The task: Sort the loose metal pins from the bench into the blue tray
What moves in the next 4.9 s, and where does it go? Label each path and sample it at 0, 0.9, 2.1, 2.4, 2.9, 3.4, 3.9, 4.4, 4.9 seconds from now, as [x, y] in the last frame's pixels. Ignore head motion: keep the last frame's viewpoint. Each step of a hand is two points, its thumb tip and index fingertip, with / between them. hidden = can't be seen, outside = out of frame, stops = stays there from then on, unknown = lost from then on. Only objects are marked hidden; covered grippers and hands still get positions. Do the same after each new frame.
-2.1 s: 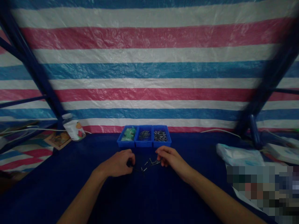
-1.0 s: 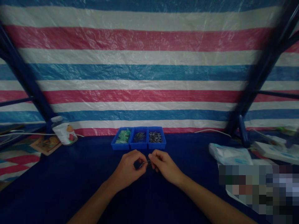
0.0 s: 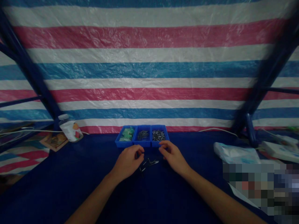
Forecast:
thin metal pin: [155, 162] [155, 162] [153, 161] [154, 162] [159, 157] [165, 151] hidden hidden hidden
thin metal pin: hidden hidden hidden hidden hidden [144, 162] [147, 158] [149, 154] [152, 155]
left hand: [142, 154]/[144, 154] [132, 163]/[142, 163] [134, 170]/[143, 168] [135, 168]/[142, 168] [138, 166]/[143, 166] [141, 161]/[143, 161] [142, 159]/[143, 161] [144, 155]/[145, 157] [147, 157]/[148, 160]
right hand: [159, 148]/[158, 146] [161, 152]/[160, 155] [158, 162]/[152, 162] [159, 163]/[152, 162] [156, 155]/[152, 153] [164, 138]/[169, 150] [157, 146]/[158, 151] [154, 151]/[157, 159] [154, 150]/[158, 161]

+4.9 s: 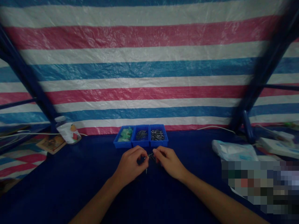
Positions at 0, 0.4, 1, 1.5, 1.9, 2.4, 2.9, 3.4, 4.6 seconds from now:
thin metal pin: hidden [134, 189] [134, 189] [140, 179] [144, 171] [148, 163] [160, 148] hidden hidden
left hand: [145, 157]/[146, 160] [147, 156]/[148, 155] [141, 172]/[140, 169] [131, 185]/[138, 179] [141, 169]/[140, 168] [147, 168]/[145, 166] [143, 151]/[143, 154] [145, 166]/[143, 164] [149, 157]/[149, 163]
right hand: [152, 150]/[156, 161] [154, 149]/[156, 156] [159, 145]/[155, 147] [155, 151]/[153, 154] [148, 161]/[152, 168] [149, 162]/[151, 169] [163, 140]/[164, 147] [154, 156]/[154, 156] [151, 157]/[149, 157]

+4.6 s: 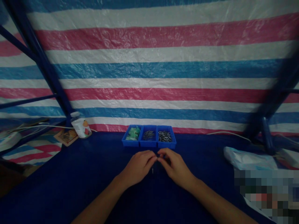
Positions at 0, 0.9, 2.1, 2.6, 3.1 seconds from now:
thin metal pin: [153, 170] [153, 170] hidden hidden [156, 156]
left hand: [157, 156]/[156, 163] [152, 149]/[151, 154] [152, 151]/[150, 154] [155, 160]/[153, 169] [155, 157]/[153, 164]
right hand: [159, 157]/[157, 156] [158, 148]/[163, 159] [157, 173]/[152, 171] [158, 163]/[152, 163] [159, 152]/[163, 160]

